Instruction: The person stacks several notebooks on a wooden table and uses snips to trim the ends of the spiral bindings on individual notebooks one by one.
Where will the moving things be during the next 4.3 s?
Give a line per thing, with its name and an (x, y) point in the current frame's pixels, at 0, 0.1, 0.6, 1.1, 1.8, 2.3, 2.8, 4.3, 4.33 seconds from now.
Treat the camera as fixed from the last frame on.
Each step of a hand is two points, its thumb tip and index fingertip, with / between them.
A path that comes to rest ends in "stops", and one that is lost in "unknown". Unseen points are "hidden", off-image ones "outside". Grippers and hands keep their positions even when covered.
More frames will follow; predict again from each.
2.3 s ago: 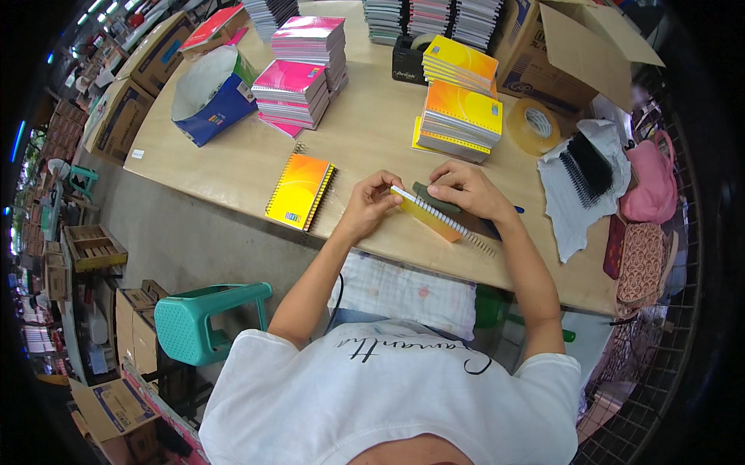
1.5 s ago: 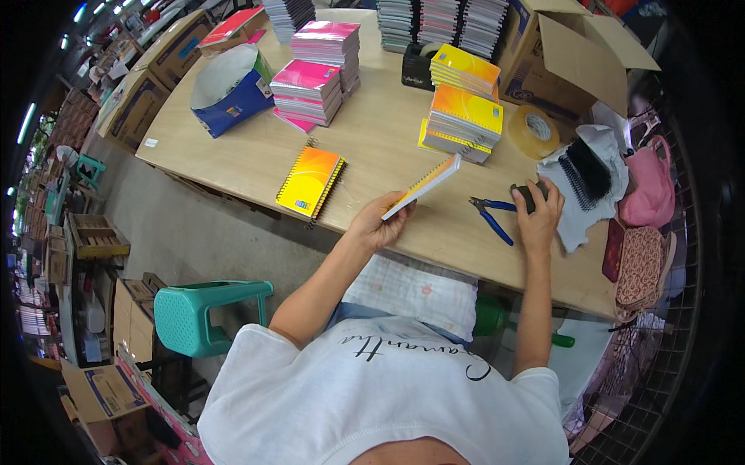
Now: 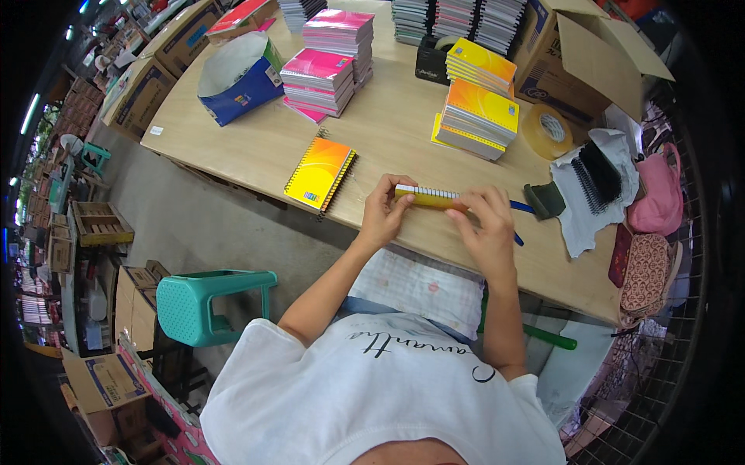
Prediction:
yellow-orange spiral notebook: (431, 196) (427, 195) (433, 195) (435, 202) (446, 209) stops
dark green rubber pad: (544, 200) (544, 200) (539, 194) (541, 196) (453, 184) (454, 187) (455, 185) (450, 180) (451, 181)
right hand: (453, 214)/(458, 193) (439, 204)/(443, 178) (525, 208)/(533, 183) (534, 209)/(538, 189) (458, 185)/(450, 177) (458, 186)/(444, 187) (464, 186)/(449, 182) (451, 181)/(445, 170) (455, 179)/(448, 172)

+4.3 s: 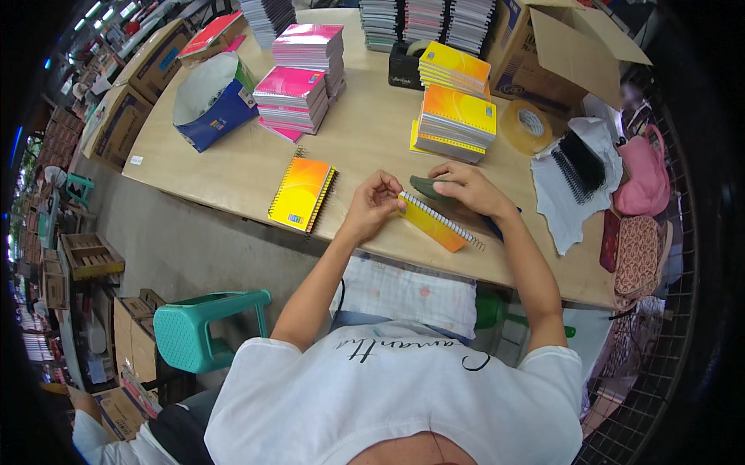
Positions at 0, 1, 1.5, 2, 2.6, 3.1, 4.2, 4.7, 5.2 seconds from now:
yellow-orange spiral notebook: (433, 222) (432, 239) (430, 253) (408, 244) (304, 197) (327, 192) stops
yellow-orange spiral notebook: (460, 109) (460, 109) (460, 109) (460, 109) (460, 109) (463, 108) (424, 220) stops
dark green rubber pad: (432, 189) (513, 178) stops
blue-handled snips: (496, 222) (486, 212) (463, 215) (469, 213) (452, 201) (455, 190) stops
left hand: (405, 202)/(398, 189) (411, 204)/(412, 193) (418, 213)/(420, 201) (393, 205)/(396, 187) (338, 155)/(343, 142) (480, 114)/(504, 114) (410, 218)/(411, 204) (417, 217)/(409, 206) (423, 218)/(409, 203)
right hand: (436, 186)/(429, 180) (488, 218)/(498, 199) (467, 219)/(472, 190) (475, 216)/(478, 193) (456, 212)/(461, 191) (559, 186)/(564, 178) (484, 219)/(481, 207) (474, 224)/(468, 214) (471, 229)/(468, 218)

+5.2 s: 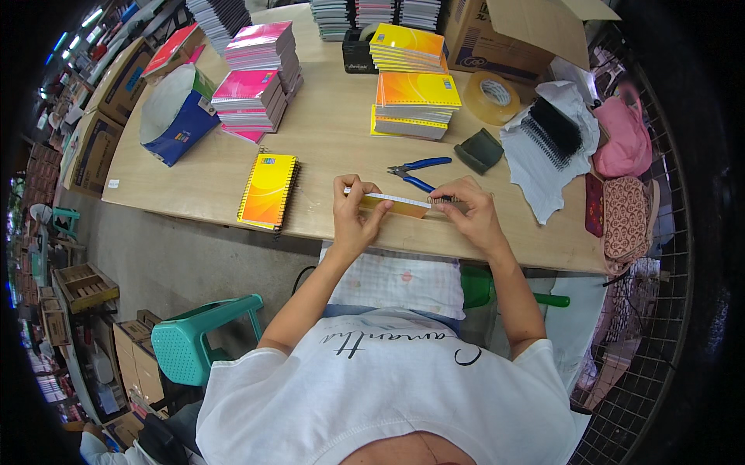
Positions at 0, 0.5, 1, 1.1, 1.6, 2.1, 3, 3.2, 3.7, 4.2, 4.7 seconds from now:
yellow-orange spiral notebook: (392, 205) (391, 204) (391, 205) (391, 204) (397, 203) (403, 215) (410, 225) (414, 231) (412, 230) (387, 222) (389, 225)
dark green rubber pad: (478, 151) (478, 151) (478, 151) (478, 151) (474, 144) (447, 204) (422, 209) (414, 205) (478, 163) (495, 170) (495, 170)
blue-handled snips: (416, 173) (416, 173) (416, 173) (416, 173) (416, 173) (416, 173) (416, 173) (416, 173) (416, 173) (404, 168) (400, 172)
black spiral coil: (451, 201) (455, 210) (454, 210) (456, 210) (458, 219) (435, 233) (425, 233) (421, 229) (425, 223) (402, 213) (404, 215)
left hand: (390, 203)/(373, 189) (389, 202)/(374, 194) (391, 204)/(375, 196) (392, 203)/(376, 197) (404, 212)/(377, 193) (408, 224)/(382, 196) (385, 209)/(379, 191) (392, 210)/(383, 187) (390, 210)/(378, 169) (368, 198)/(350, 158) (372, 201)/(355, 160)
right hand: (440, 208)/(436, 197) (440, 210)/(437, 202) (431, 210)/(432, 198) (430, 209)/(433, 197) (468, 157)/(475, 139) (444, 200)/(430, 194) (423, 207)/(415, 205) (416, 195)/(412, 197) (458, 179)/(466, 154) (409, 186)/(406, 152) (410, 180)/(398, 164)

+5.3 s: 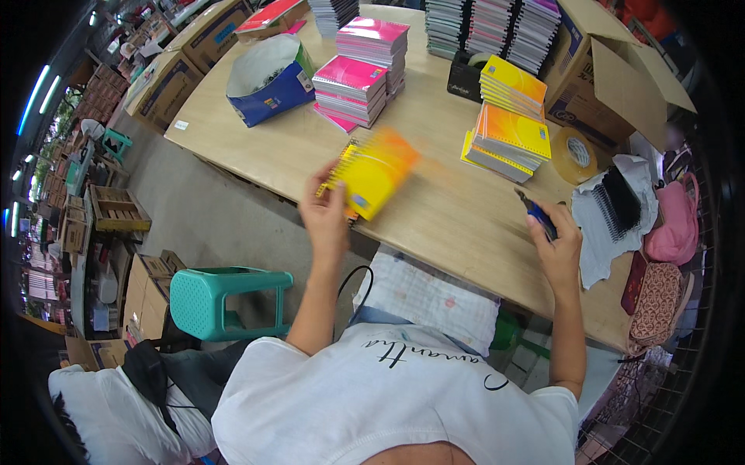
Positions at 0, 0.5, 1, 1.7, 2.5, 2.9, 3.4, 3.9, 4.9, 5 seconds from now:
yellow-orange spiral notebook: (372, 173) (354, 179) stops
yellow-orange spiral notebook: (514, 130) (514, 130) (514, 130) (530, 129) (456, 230) (458, 228) (460, 228) (452, 230) (461, 239) (465, 232)
dark green rubber pad: (564, 227) (564, 227) (564, 227) (564, 227) (564, 227) (564, 227) (564, 227) (563, 225) (481, 232) (485, 219)
blue-handled snips: (537, 214) (501, 242) (533, 232) stops
black spiral coil: hidden hidden hidden (608, 205) (512, 240) (510, 244) (506, 249) (504, 263) (486, 261) (491, 249)
left hand: (346, 181)/(339, 159) (356, 207)/(325, 169) (451, 163)/(452, 125) (548, 123)/(569, 128) (452, 226)/(445, 214) (454, 223)/(445, 213) (454, 224)/(445, 214) (456, 233)/(443, 212) (463, 240)/(449, 203) (458, 234)/(446, 199)
right hand: (530, 221)/(537, 206) (503, 250)/(514, 230) (591, 208)/(594, 202) (607, 209)/(614, 205) (505, 240)/(502, 228) (504, 245)/(503, 237) (490, 243)/(494, 233) (565, 245)/(559, 198) (488, 227)/(480, 231) (484, 219)/(482, 222)

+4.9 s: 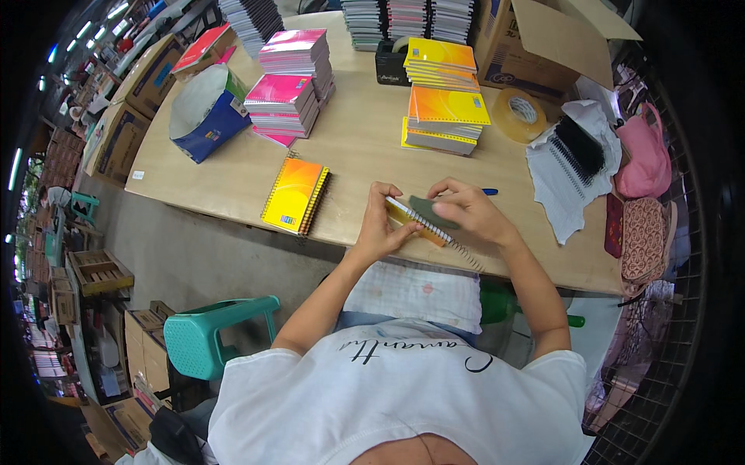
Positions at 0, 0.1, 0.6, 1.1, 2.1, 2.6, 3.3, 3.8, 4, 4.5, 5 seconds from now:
yellow-orange spiral notebook: (417, 223) (419, 216) (416, 227) (422, 228) (421, 237) (341, 215) (304, 199) (299, 195) stops
yellow-orange spiral notebook: (451, 106) (451, 106) (451, 106) (451, 106) (451, 106) (451, 106) (451, 106) (450, 106) (459, 102) (415, 206) (415, 208)
dark green rubber pad: (433, 212) (436, 198) (431, 194) (418, 195) (441, 186) (452, 181) (465, 177) stops
blue-handled snips: (478, 194) (478, 194) (478, 194) (478, 194) (442, 189) (491, 186) (512, 196) stops
black spiral coil: (447, 238) (450, 226) (437, 231) (430, 226) (439, 225) (358, 205) hidden hidden hidden (275, 186) (275, 186)
black spiral coil: hidden hidden hidden hidden hidden hidden hidden (560, 151) (570, 158) (479, 205) (474, 213)
left hand: (421, 223)/(397, 191) (413, 219)/(394, 187) (395, 210)/(382, 178) (398, 213)/(383, 180) (408, 210)/(391, 168) (334, 174)/(340, 169) (323, 161)/(326, 150) (475, 117)/(489, 121) (484, 89)/(492, 91) (391, 205)/(402, 187) (410, 205)/(401, 195)
right hand: (439, 204)/(433, 211) (434, 198)/(434, 201) (423, 193)/(422, 198) (419, 191)/(417, 197) (447, 204)/(443, 183) (489, 195)/(496, 174) (455, 203)/(459, 169) (558, 167)/(566, 159) (574, 164)/(579, 156) (474, 206)/(472, 195) (468, 214)/(466, 210)

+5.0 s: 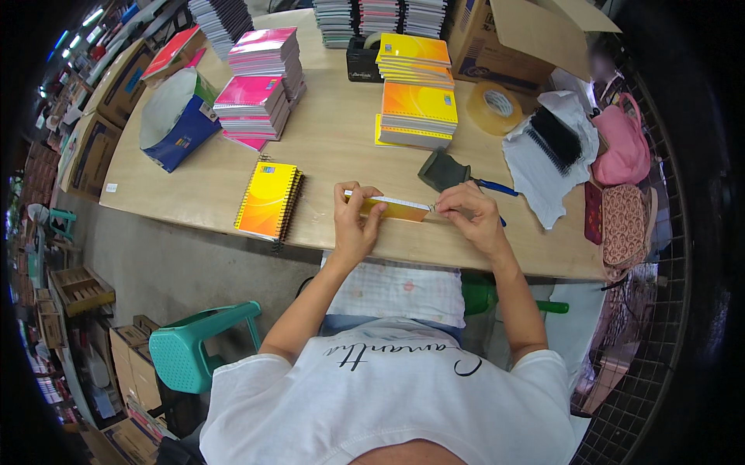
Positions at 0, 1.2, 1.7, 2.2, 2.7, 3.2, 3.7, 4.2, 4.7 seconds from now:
yellow-orange spiral notebook: (391, 208) (389, 210) (398, 215) (407, 218) (408, 213) (411, 214) (407, 221) (415, 221) (414, 214)
dark green rubber pad: (445, 172) (455, 171) (428, 199) (436, 207) (423, 200) (421, 191) (422, 207) (417, 194) (414, 179)
black spiral coil: (452, 210) (454, 222) (445, 236) (438, 228) (432, 219) (439, 217) (430, 228) (432, 220) (420, 208)
left hand: (385, 205)/(376, 196) (397, 213)/(378, 196) (402, 220)/(381, 197) (408, 221)/(385, 198) (389, 201)/(385, 187) (383, 202)/(377, 190) (384, 206)/(378, 195) (385, 205)/(376, 186) (383, 205)/(371, 177)
right hand: (445, 212)/(444, 208) (463, 200)/(441, 175) (424, 207)/(429, 198) (436, 197)/(428, 198) (425, 191)/(428, 194) (414, 186)/(419, 185) (420, 206)/(424, 199) (411, 193)/(411, 194) (410, 193)/(410, 167)

